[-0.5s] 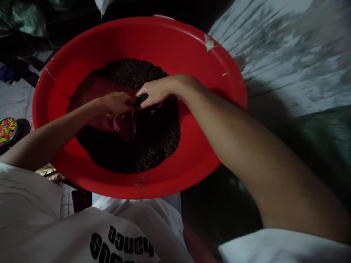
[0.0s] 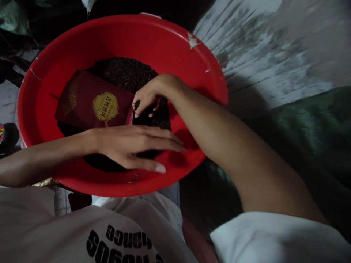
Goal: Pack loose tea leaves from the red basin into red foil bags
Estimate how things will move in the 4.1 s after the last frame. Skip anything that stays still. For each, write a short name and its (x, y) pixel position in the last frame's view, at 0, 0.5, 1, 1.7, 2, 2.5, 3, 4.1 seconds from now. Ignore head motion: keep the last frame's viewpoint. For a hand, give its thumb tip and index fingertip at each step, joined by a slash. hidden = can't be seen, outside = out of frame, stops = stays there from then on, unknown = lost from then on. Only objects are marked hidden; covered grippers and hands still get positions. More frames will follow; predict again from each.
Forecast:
handful of dark tea leaves: (138, 106) (138, 105) (139, 107) (140, 105) (141, 104) (141, 100) (141, 101) (139, 90)
left hand: (161, 168)/(181, 155) (127, 196)/(144, 189) (127, 183)/(165, 148) (148, 133)/(160, 111) (133, 116)/(125, 108) (140, 127)/(125, 121) (134, 121)/(124, 120) (131, 99)/(129, 105)
right hand: (132, 119)/(139, 117) (133, 118)/(139, 117) (135, 120)/(140, 118) (131, 114)/(138, 115) (138, 116)/(140, 116) (133, 114)/(139, 113) (134, 115)/(138, 113) (125, 104)/(134, 105)

